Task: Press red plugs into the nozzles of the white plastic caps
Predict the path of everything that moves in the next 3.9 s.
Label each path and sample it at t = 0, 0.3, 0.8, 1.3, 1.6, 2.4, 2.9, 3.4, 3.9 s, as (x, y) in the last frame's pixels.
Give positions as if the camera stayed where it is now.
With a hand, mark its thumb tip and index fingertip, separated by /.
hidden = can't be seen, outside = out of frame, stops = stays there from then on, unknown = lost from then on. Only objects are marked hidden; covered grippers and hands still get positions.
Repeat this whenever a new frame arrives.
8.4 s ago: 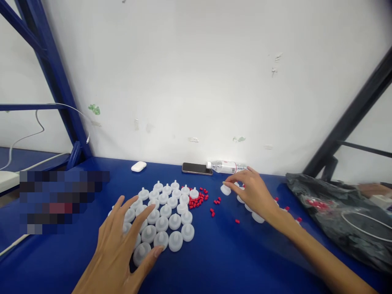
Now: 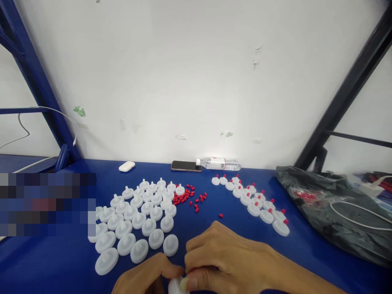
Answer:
white plastic nozzle cap: (176, 286) (179, 267) (182, 249) (184, 237) stops
white plastic nozzle cap: (230, 185) (230, 185) (230, 185) (230, 185) (232, 186) (189, 239) (187, 250) (206, 254) (198, 240)
right hand: outside/(205, 291) (205, 199)/(216, 215) (191, 198)/(193, 196) (226, 179)/(229, 180) (232, 181)/(233, 182) (192, 231)/(212, 238) (212, 179)/(220, 196) (207, 186)/(200, 183) (219, 180)/(215, 179)

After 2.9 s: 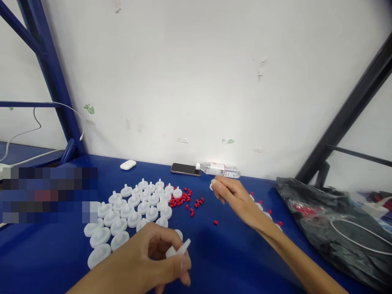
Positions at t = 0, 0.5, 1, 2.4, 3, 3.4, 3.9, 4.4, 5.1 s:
white plastic nozzle cap: (177, 252) (197, 260) (190, 245) hidden (190, 244) stops
white plastic nozzle cap: (221, 187) (221, 187) (221, 187) (202, 272) (204, 252) stops
white plastic nozzle cap: (215, 186) (215, 186) (215, 186) (215, 186) (215, 186) (204, 193) (189, 236) (182, 255) (177, 271)
small red plug: hidden hidden hidden hidden hidden (209, 186) (200, 224) (208, 192) hidden
left hand: (195, 260)/(186, 268) (191, 267)/(201, 259) (183, 248)/(197, 234) (211, 291)/(216, 277) (199, 261)/(214, 244) (193, 238)/(198, 212) (191, 237)/(195, 229) (192, 256)/(189, 255) (164, 277)/(184, 272)
right hand: (209, 184)/(215, 202) (204, 191)/(198, 187) (217, 186)/(213, 185) (200, 191)/(201, 200) (224, 179)/(219, 176) (208, 186)/(208, 190) (189, 231)/(205, 241) (204, 192)/(209, 201) (208, 229)/(206, 224)

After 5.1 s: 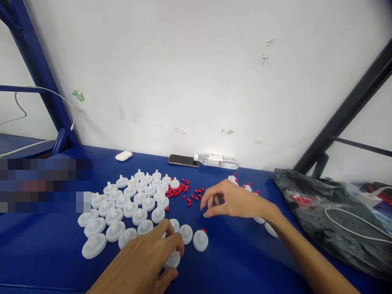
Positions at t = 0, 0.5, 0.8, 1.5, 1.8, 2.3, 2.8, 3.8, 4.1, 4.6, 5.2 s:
small red plug: hidden hidden (213, 212) (208, 210) (203, 207) (199, 203) hidden hidden hidden hidden hidden
left hand: (160, 264)/(180, 259) (166, 216)/(169, 223) (161, 217)/(171, 218) (160, 218)/(168, 226) (162, 217)/(170, 224) (164, 218)/(173, 222) (161, 214)/(169, 217) (145, 197)/(155, 201) (146, 202)/(164, 189) (152, 206)/(172, 196) (155, 206)/(170, 196)
right hand: (204, 219)/(203, 213) (201, 227)/(198, 228) (205, 190)/(202, 192) (211, 217)/(211, 212) (205, 210)/(205, 208) (200, 206)/(201, 206) (197, 217)/(194, 216) (191, 208)/(183, 214) (196, 197)/(190, 202) (193, 203)/(187, 210) (194, 206)/(176, 207)

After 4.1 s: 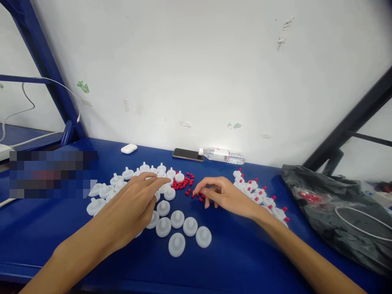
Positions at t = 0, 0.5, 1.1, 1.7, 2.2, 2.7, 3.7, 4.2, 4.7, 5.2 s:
white plastic nozzle cap: hidden hidden (238, 186) (238, 186) (236, 184) (190, 217) (183, 222) (175, 233) (182, 228) (151, 222)
small red plug: hidden hidden hidden hidden (238, 174) hidden hidden (188, 219) (211, 183) (228, 158)
left hand: (152, 193)/(169, 182) (158, 198)/(177, 189) (160, 198)/(175, 189) (162, 198)/(176, 194) (162, 198)/(176, 198) (190, 215)/(196, 208) (192, 230)/(182, 224) (186, 231)/(175, 226) (190, 236)/(180, 225) (163, 226)/(151, 226)
right hand: (201, 191)/(195, 196) (198, 196)/(192, 203) (200, 200)/(181, 200) (238, 166)/(239, 167) (233, 178)/(238, 181) (187, 210)/(197, 205) (190, 211)/(195, 226) (188, 217)/(185, 225) (188, 218)/(197, 231) (223, 163)/(224, 178)

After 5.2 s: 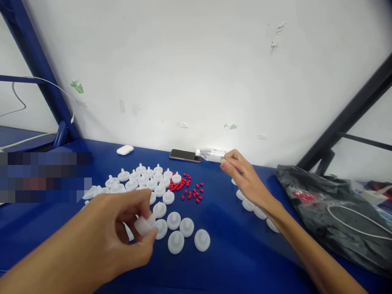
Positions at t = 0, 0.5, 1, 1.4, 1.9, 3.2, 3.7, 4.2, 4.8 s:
white plastic nozzle cap: (146, 225) (150, 242) (159, 254) (161, 238) (160, 236) (160, 236) (160, 236) (160, 236) hidden
white plastic nozzle cap: (236, 180) (236, 180) (236, 180) (236, 179) (186, 207) (187, 225) (172, 216) (186, 222) (195, 226)
left hand: (158, 228)/(146, 229) (156, 244)/(162, 254) (153, 255)/(163, 258) (154, 239)/(167, 238) (185, 212)/(179, 188) (188, 229)/(188, 224) (181, 221)/(177, 218) unknown
right hand: (218, 164)/(219, 179) (196, 187)/(192, 182) (222, 162)/(218, 162) (235, 170)/(237, 171) (197, 189)/(198, 188) (184, 205)/(205, 225) (213, 168)/(222, 184) (215, 166)/(210, 170) (236, 170)/(234, 171)

